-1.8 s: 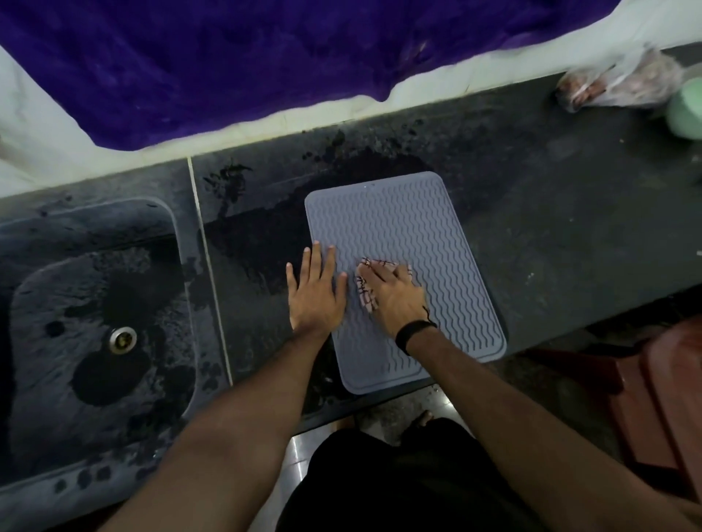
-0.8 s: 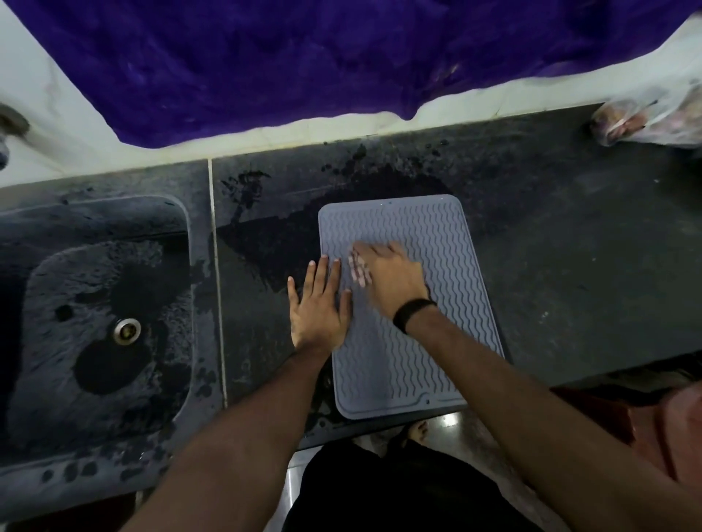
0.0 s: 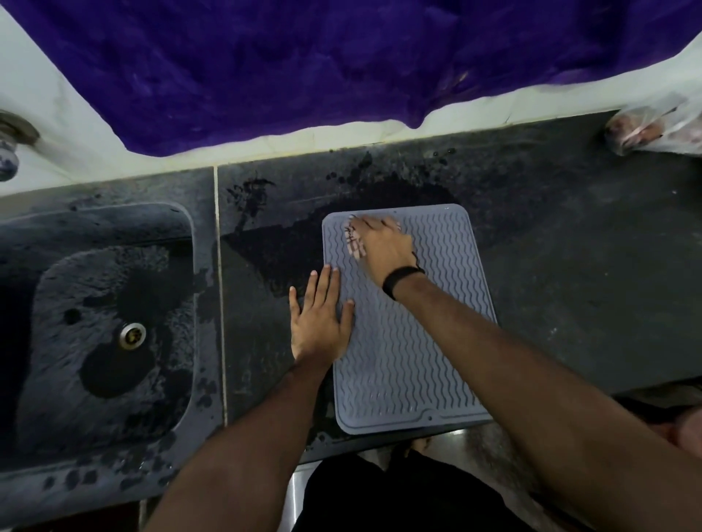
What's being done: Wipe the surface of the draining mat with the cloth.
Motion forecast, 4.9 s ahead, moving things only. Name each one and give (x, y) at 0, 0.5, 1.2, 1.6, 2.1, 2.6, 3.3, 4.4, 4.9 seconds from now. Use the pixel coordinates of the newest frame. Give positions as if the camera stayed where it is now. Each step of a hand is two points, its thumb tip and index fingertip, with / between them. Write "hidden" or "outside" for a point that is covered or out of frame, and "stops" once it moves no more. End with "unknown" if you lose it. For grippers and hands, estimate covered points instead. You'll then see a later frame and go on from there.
checkered cloth: (366, 236) (366, 268) (367, 232) (382, 247) (388, 223) (389, 218) (395, 222) (397, 222) (375, 240)
right hand: (368, 249)/(359, 219) (359, 275)/(353, 248) (364, 240)/(355, 216) (374, 257)/(371, 229) (379, 235)/(379, 209) (389, 227)/(385, 204) (387, 237)/(386, 209) (389, 238)/(389, 207) (368, 255)/(366, 222)

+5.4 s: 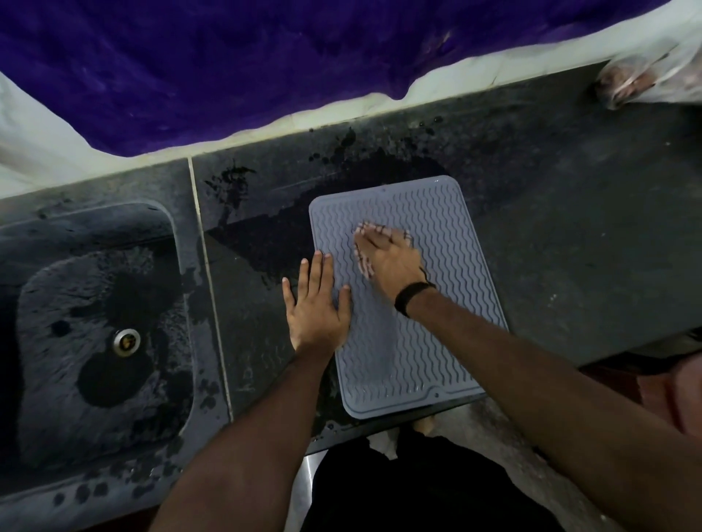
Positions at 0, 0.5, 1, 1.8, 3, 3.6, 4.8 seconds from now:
checkered cloth: (378, 247) (371, 249) (388, 313) (409, 370) (441, 382) (456, 405) (442, 362)
left hand: (342, 287)/(322, 257) (342, 285)/(321, 255) (345, 286)/(323, 258) (356, 302)/(335, 268) (389, 332)/(361, 291) (395, 344)/(358, 289) (409, 327)/(384, 277)
right hand: (368, 264)/(361, 231) (365, 263)/(355, 233) (383, 323)/(374, 294) (401, 389)/(393, 356) (434, 400)/(426, 365) (454, 422)/(439, 384) (435, 377)/(432, 347)

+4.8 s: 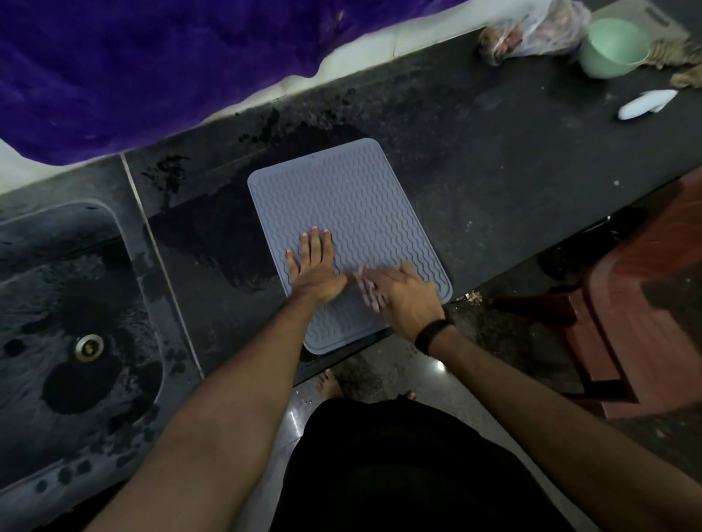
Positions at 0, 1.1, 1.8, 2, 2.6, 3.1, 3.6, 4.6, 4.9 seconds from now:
checkered cloth: (380, 286) (349, 221) (359, 235) (335, 190) (335, 184) (341, 213) (320, 171) (349, 216) (339, 192)
left hand: (352, 270)/(324, 232) (324, 231)/(305, 205) (314, 211)/(295, 189) stops
right hand: (375, 299)/(369, 276) (341, 234)/(340, 208) (351, 242)/(354, 233) (330, 205)/(327, 182) (329, 193)/(326, 173) (340, 228)/(329, 203) (316, 182)/(308, 159) (349, 231)/(339, 201) (334, 207)/(331, 181)

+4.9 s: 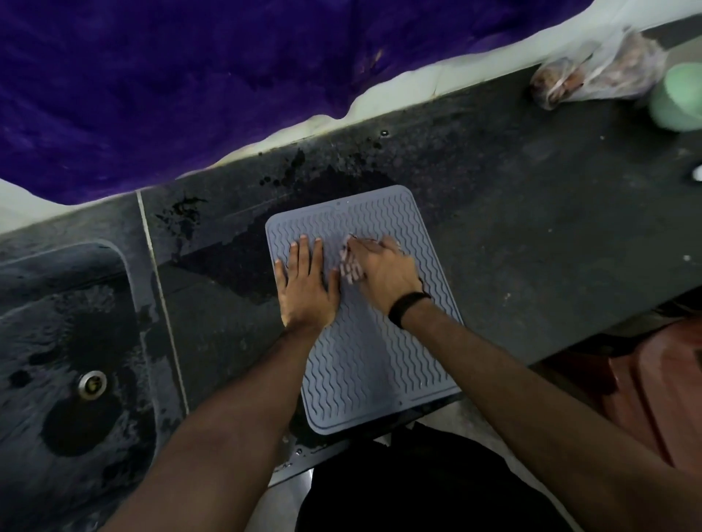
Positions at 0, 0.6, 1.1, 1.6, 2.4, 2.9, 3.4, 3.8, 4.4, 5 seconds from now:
checkered cloth: (363, 258) (396, 361) (398, 361) (427, 417) (418, 351) (427, 401) (412, 370) (402, 317) (409, 342) (386, 276)
left hand: (331, 269)/(312, 240) (332, 267)/(312, 241) (335, 269)/(311, 242) (368, 315)/(347, 284) (367, 313)/(346, 283) (366, 314)/(345, 285) (365, 313)/(345, 285) (367, 315)/(345, 286) (348, 268)/(331, 242) (349, 268)/(329, 240)
right hand: (356, 275)/(355, 244) (395, 378)/(383, 339) (385, 382)/(387, 344) (422, 433)/(413, 402) (414, 371)/(411, 332) (424, 421)/(413, 381) (402, 394)/(400, 348) (399, 338)/(395, 300) (405, 377)/(394, 325) (385, 292)/(374, 258)

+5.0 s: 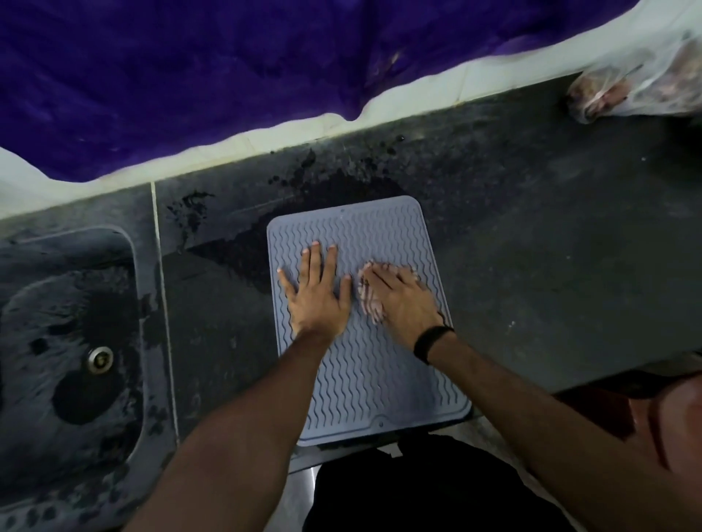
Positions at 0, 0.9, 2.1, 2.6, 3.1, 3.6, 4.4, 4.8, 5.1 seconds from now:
checkered cloth: (381, 289) (360, 251) (378, 284) (387, 303) (388, 331) (407, 392) (430, 377) (449, 411) (431, 388)
left hand: (345, 276)/(328, 246) (345, 275)/(324, 245) (343, 276)/(325, 246) (342, 275)/(326, 245) (358, 283)/(335, 248) (372, 300)/(348, 263) (385, 320)/(364, 287) stops
right hand: (378, 305)/(370, 269) (362, 265)/(351, 228) (374, 308)/(367, 269) (383, 319)/(376, 284) (379, 348)/(380, 308) (397, 417)/(393, 376) (421, 402)/(415, 360) (451, 425)/(438, 390) (430, 418)/(419, 375)

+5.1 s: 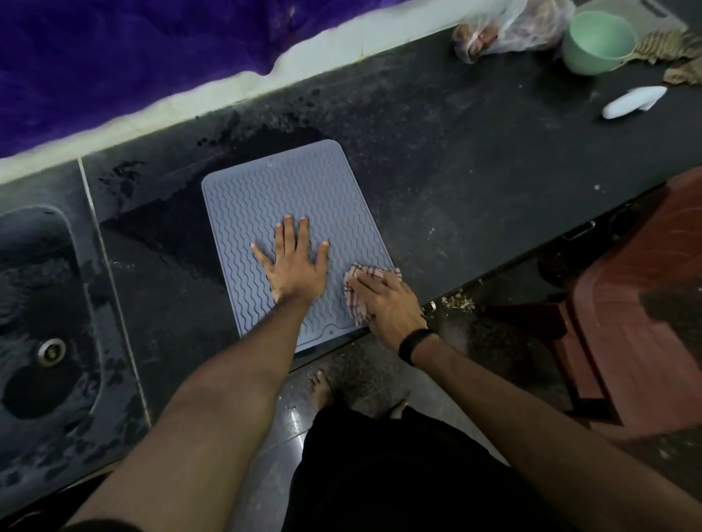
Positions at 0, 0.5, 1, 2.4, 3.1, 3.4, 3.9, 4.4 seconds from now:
checkered cloth: (369, 291) (353, 259) (350, 250) (334, 222) (310, 168) (326, 197) (307, 160) (317, 171)
left hand: (322, 243)/(301, 219) (321, 243)/(300, 219) (321, 245)/(298, 219) (298, 194)/(276, 176) stops
right hand: (371, 316)/(357, 282) (349, 276)/(342, 247) (355, 267)/(346, 240) (329, 245)/(322, 215) (305, 179)/(295, 157) (325, 209)/(312, 189) (307, 172)/(289, 151) (310, 170)/(300, 161)

